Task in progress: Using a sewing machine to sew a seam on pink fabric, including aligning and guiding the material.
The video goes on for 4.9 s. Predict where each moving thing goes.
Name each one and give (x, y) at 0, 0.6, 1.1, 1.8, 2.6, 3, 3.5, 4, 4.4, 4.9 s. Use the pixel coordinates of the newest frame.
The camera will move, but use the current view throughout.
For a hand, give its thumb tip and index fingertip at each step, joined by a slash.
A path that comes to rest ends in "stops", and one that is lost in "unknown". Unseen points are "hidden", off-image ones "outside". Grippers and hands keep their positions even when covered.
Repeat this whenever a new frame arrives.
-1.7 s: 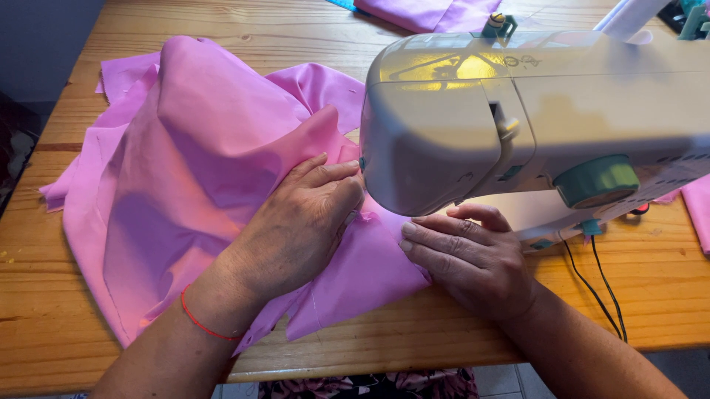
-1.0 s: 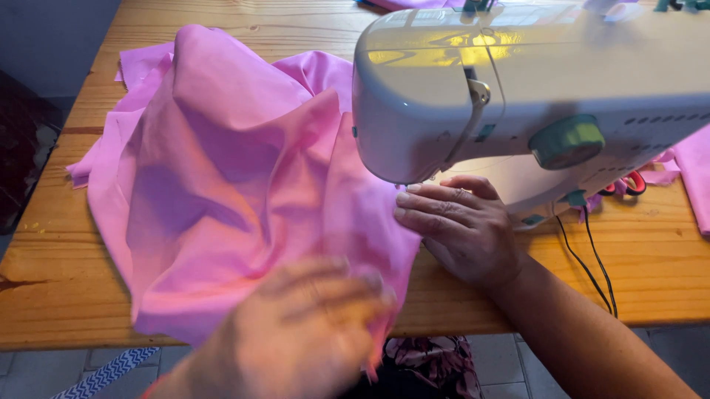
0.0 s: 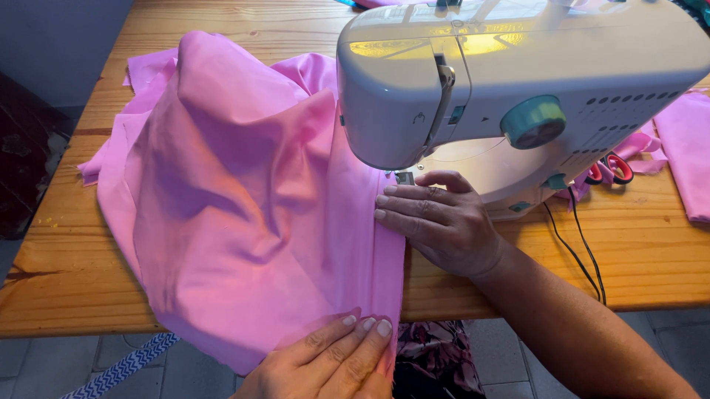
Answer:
large pink fabric piece: (261, 199) (240, 164) (236, 154) (229, 153) (224, 154) (224, 154) (252, 186) (248, 200) (231, 175) (234, 161)
left hand: (370, 352)/(386, 344) (364, 196)/(381, 186) (359, 184)/(371, 184) (353, 179)/(357, 182) (344, 172)/(356, 165) (341, 171)/(335, 179) (384, 335)/(387, 334) (390, 361)/(393, 354) (365, 234)/(376, 220) (357, 206)/(376, 191)
right hand: (399, 222)/(377, 216) (402, 237)/(391, 232) (402, 231)/(390, 228) (402, 227)/(384, 222) (401, 224)/(387, 223) (403, 219)/(385, 217) (398, 213)/(383, 211) (390, 236)/(375, 242) (401, 250)/(383, 244) (400, 243)/(389, 238)

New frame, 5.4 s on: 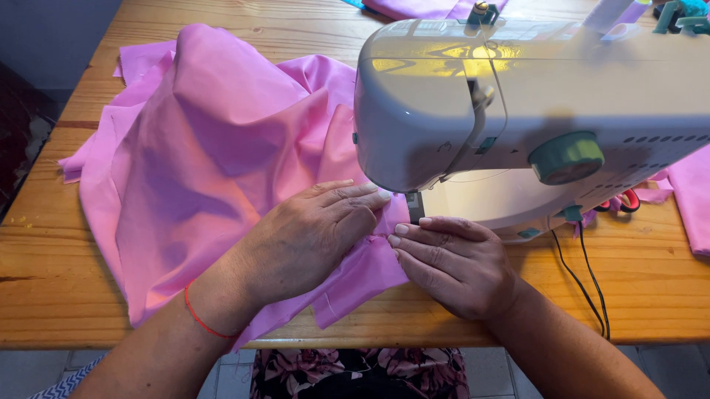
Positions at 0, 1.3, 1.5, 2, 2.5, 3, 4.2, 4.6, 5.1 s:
large pink fabric piece: (233, 175) (226, 173) (227, 174) (227, 183) (244, 218) (245, 217) (230, 185) (226, 176) (227, 168)
left hand: (363, 226)/(386, 207) (357, 210)/(362, 216) (354, 207)/(359, 214) (359, 237)/(368, 226) (394, 333)/(399, 329) (385, 331)/(389, 330) (376, 263)/(389, 249) (375, 239)/(387, 229) (375, 228)/(387, 219)
right hand: (414, 269)/(400, 260) (411, 250)/(393, 242) (408, 247)/(392, 240) (406, 249)/(387, 239) (418, 308)/(389, 290) (424, 252)/(399, 244) (410, 279)/(390, 267) (410, 275)/(395, 263) (410, 269)/(392, 255)

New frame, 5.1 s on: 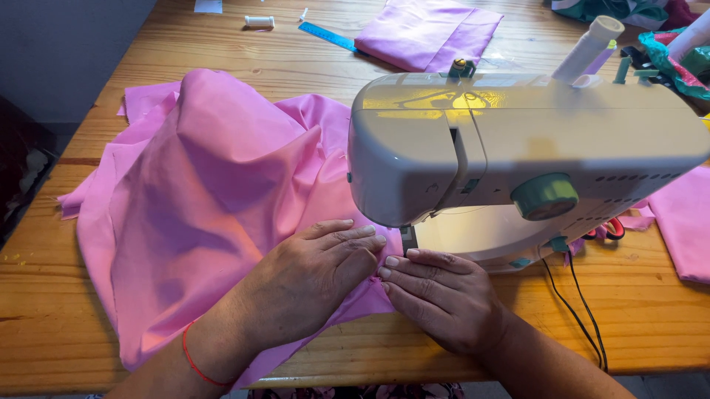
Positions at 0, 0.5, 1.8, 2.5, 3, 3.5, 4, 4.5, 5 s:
large pink fabric piece: (224, 208) (223, 209) (219, 211) (217, 221) (236, 244) (241, 249) (240, 249) (236, 234) (226, 220)
left hand: (368, 264)/(380, 255) (368, 258)/(379, 250) (359, 241)/(362, 251) (377, 289)/(389, 268) (385, 332)/(389, 322) (379, 325)/(391, 322) (383, 339)/(392, 321) (396, 336)/(394, 300) (376, 324)/(395, 253)
right hand: (404, 305)/(385, 290) (406, 299)/(384, 285) (401, 274)/(380, 267) (395, 273)/(386, 272) (405, 314)/(390, 316) (389, 316)/(396, 319) (396, 317)/(398, 321) (405, 320)/(389, 314) (404, 326)/(387, 313)

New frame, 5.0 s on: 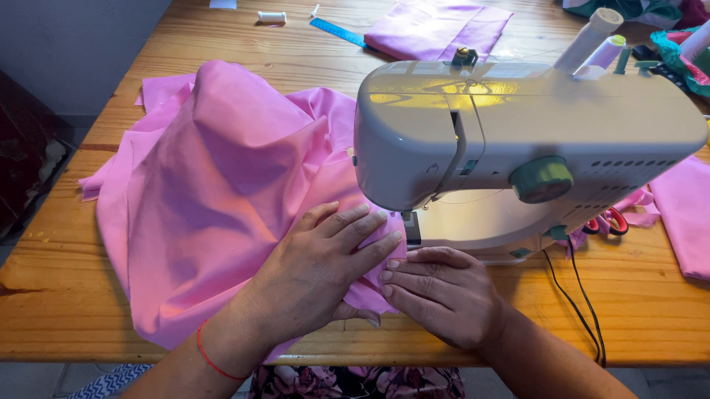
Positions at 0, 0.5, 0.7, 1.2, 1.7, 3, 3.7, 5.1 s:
left hand: (376, 304)/(395, 237) (353, 272)/(396, 239) (353, 272)/(395, 237) (359, 273)/(396, 232) (368, 281)/(396, 225) (381, 281)/(387, 225) (385, 225)/(384, 225) (371, 246)/(386, 223)
right hand: (402, 304)/(386, 293) (401, 298)/(384, 287) (402, 296)/(385, 285) (401, 292)/(384, 280) (400, 284)/(386, 276) (398, 271)/(382, 264) (397, 251)/(394, 255) (399, 253)/(384, 253)

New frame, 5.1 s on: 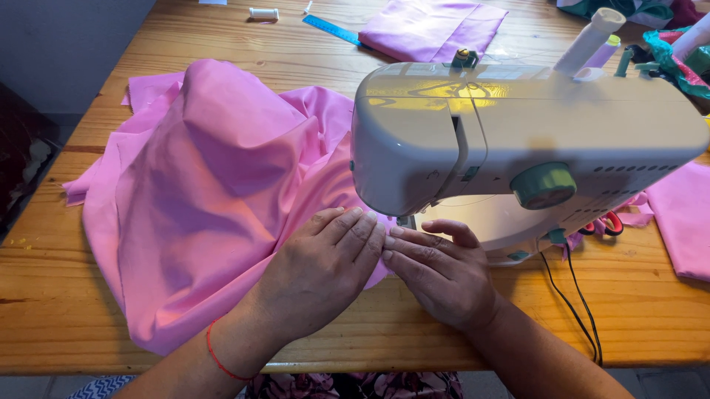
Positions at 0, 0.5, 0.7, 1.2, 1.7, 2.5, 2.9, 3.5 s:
large pink fabric piece: (225, 199) (223, 201) (223, 201) (223, 203) (225, 203) (235, 211) (234, 211) (228, 202)
left hand: (369, 251)/(383, 227) (368, 257)/(381, 225) (368, 257)/(381, 224) (373, 258)/(387, 218) (379, 251)/(384, 216) (378, 281)/(382, 271) (390, 264)/(393, 250) (365, 265)/(355, 278)
right hand: (398, 259)/(382, 258) (397, 254)/(382, 255) (395, 252)/(382, 253) (384, 260)/(385, 246) (383, 269)/(390, 240) (421, 252)/(397, 243) (431, 253)/(401, 244) (360, 301)/(351, 279)

